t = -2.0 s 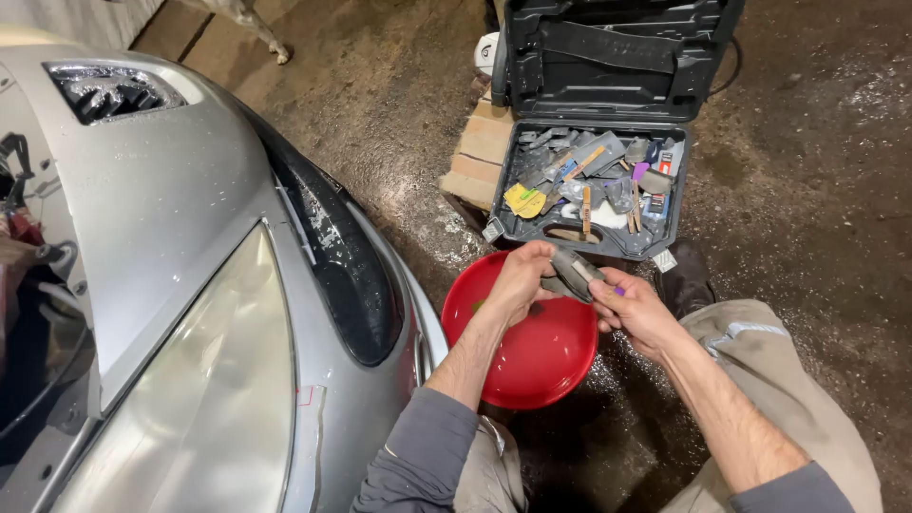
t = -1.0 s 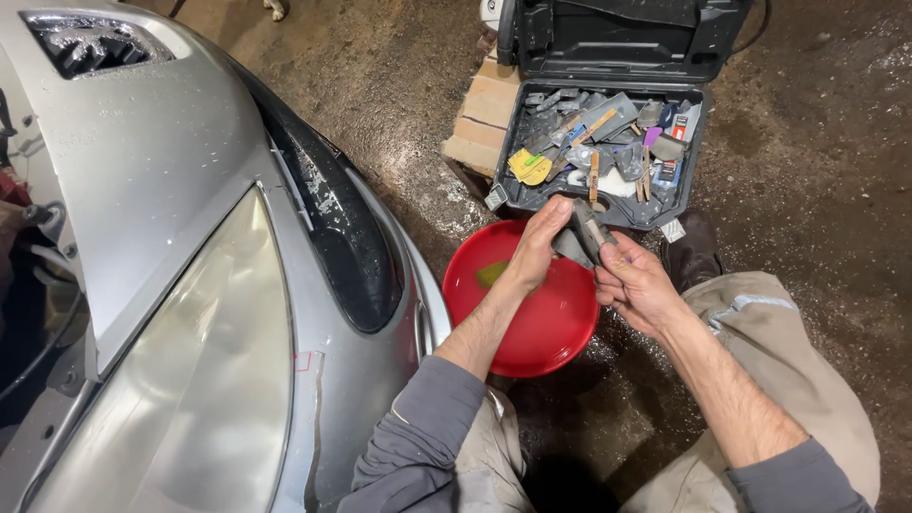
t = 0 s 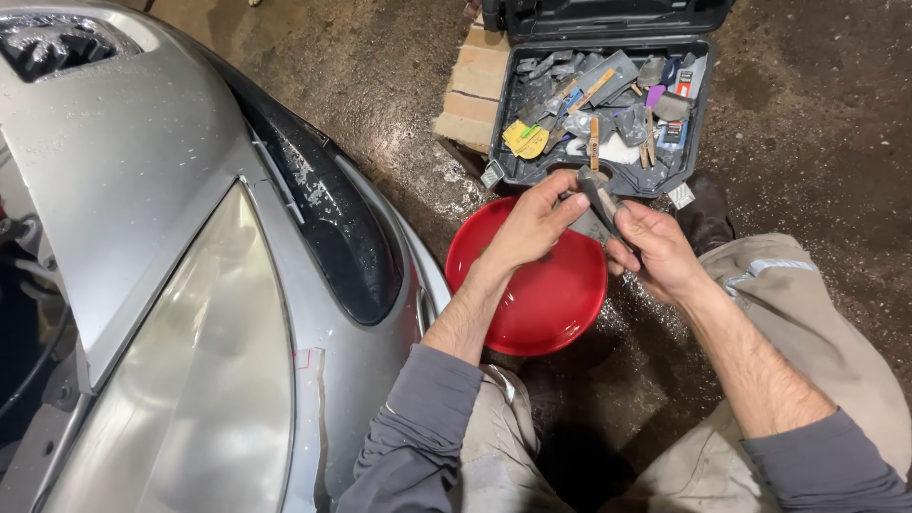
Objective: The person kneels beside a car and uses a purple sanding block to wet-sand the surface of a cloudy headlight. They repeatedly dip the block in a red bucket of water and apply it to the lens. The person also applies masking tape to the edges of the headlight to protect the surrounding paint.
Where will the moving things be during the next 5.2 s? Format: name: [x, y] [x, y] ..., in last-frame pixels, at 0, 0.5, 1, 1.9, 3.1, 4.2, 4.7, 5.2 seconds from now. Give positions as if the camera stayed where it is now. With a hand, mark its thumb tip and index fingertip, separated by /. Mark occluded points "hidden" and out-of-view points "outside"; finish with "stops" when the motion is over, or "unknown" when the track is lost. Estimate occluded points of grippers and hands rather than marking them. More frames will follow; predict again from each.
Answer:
small purple sanding block: hidden [640, 230] [637, 232] hidden hidden hidden hidden [597, 88]
loose piece of grey sandpaper: [586, 222] [568, 219] [548, 201] [553, 242] [565, 254] [563, 263] [567, 264] [569, 268]
grey sandpaper bundle clipped with a wooden clothespin: [601, 200] [586, 201] [579, 207] [524, 101] stops
left hand: [590, 198]/[597, 190] [571, 191]/[582, 185] [532, 189]/[549, 193] [530, 223]/[557, 232] [565, 241]/[572, 247] stops
right hand: [620, 209]/[598, 219] [610, 216]/[596, 223] [604, 222]/[587, 221] [581, 64]/[576, 84] [605, 100]/[614, 99] [598, 92]/[609, 91] [610, 105]/[619, 95] [596, 96]/[608, 89]

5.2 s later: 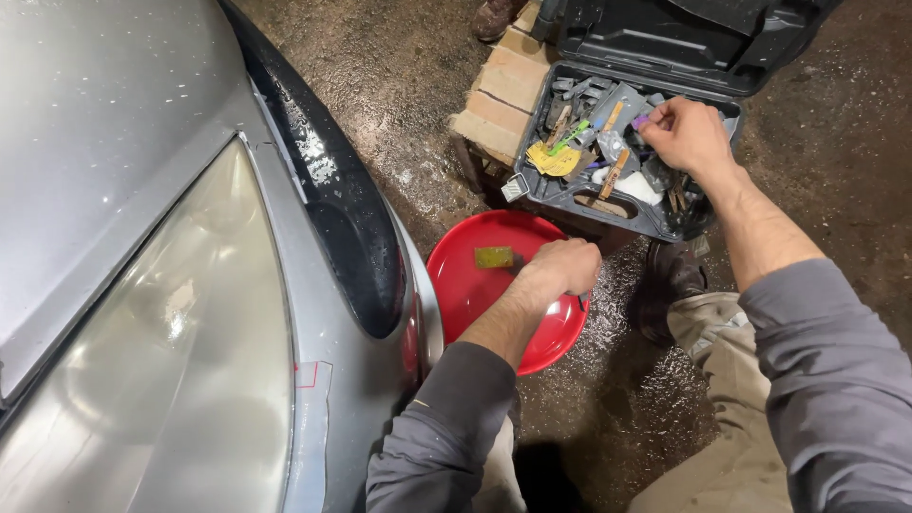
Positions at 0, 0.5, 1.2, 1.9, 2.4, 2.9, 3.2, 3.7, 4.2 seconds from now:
small purple sanding block: [640, 123] [628, 106] [699, 252] [704, 269] [700, 280] [722, 287] [712, 283] [692, 286] [706, 281]
loose piece of grey sandpaper: [584, 298] [581, 294] [630, 244] [690, 281] [702, 288] [691, 282] [691, 280] [689, 273] [683, 272]
left hand: [592, 275]/[592, 278] [578, 272]/[586, 284] [627, 232]/[620, 218] [698, 260]/[690, 254] [719, 272]/[704, 266] [697, 262]/[684, 255] [700, 261]/[690, 254] [694, 258]/[687, 251] [694, 257]/[682, 250]
right hand: [639, 131]/[650, 127] [633, 110]/[642, 108] [693, 254]/[695, 240] [701, 274]/[718, 254] [701, 289]/[707, 268] [716, 290]/[730, 275] [708, 292]/[721, 270] [692, 302]/[705, 289] [710, 288]/[718, 277]

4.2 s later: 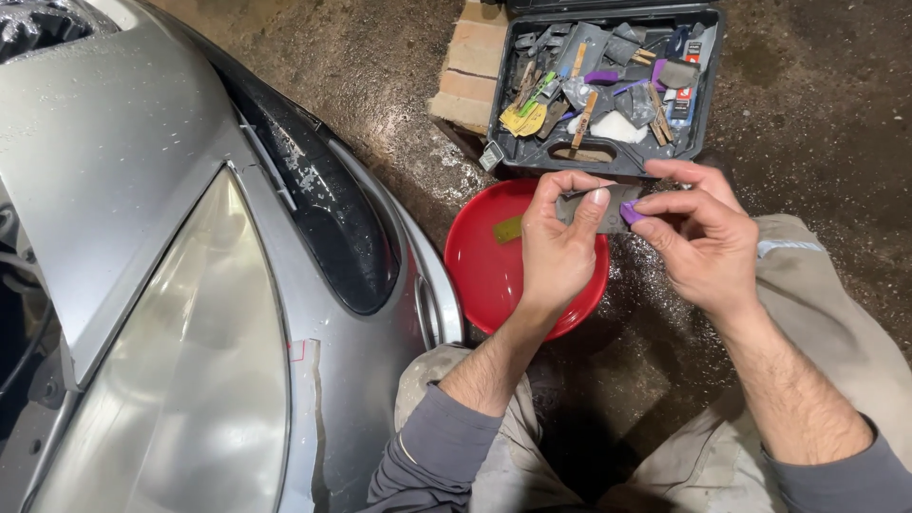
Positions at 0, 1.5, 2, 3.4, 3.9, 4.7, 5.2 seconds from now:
small purple sanding block: [631, 212] [645, 208] [658, 225] [631, 223] [620, 232] [622, 218] [657, 202]
loose piece of grey sandpaper: [597, 208] [605, 219] [625, 222] [604, 226] [597, 236] [583, 208] [548, 178]
left hand: [601, 191]/[595, 187] [617, 202]/[612, 200] [646, 257]/[642, 241] [606, 217]/[612, 211] [600, 211]/[606, 218] [609, 210]/[599, 191] [546, 177]/[540, 166]
right hand: [636, 219]/[643, 206] [642, 219]/[659, 218] [660, 246]/[669, 229] [631, 233]/[625, 206] [618, 240]/[612, 220] [622, 221]/[618, 207] [642, 210]/[650, 186]

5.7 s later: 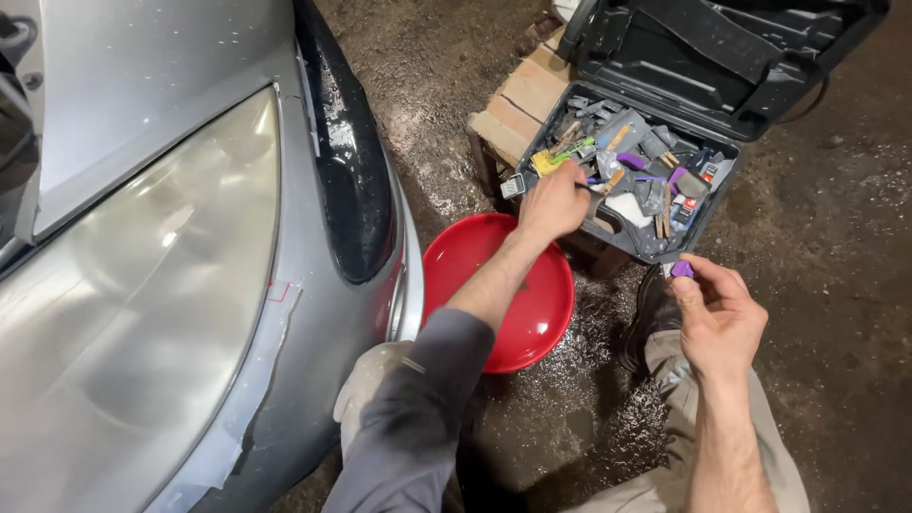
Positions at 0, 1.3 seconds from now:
small purple sanding block: [681, 269] [619, 318]
loose piece of grey sandpaper: [581, 182] [562, 150]
left hand: [575, 198]/[588, 184] [550, 166]/[545, 158]
right hand: [675, 275]/[689, 257] [614, 328]/[611, 311]

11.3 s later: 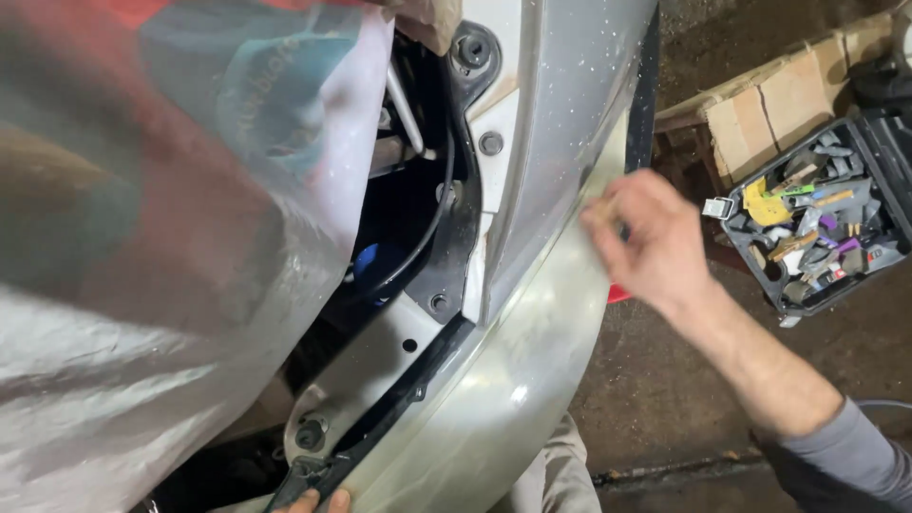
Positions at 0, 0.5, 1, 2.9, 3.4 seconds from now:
right hand: [549, 273]/[562, 283] [585, 270]/[588, 281] [615, 306]/[613, 318] [635, 120]/[645, 127] [635, 121]/[639, 115]

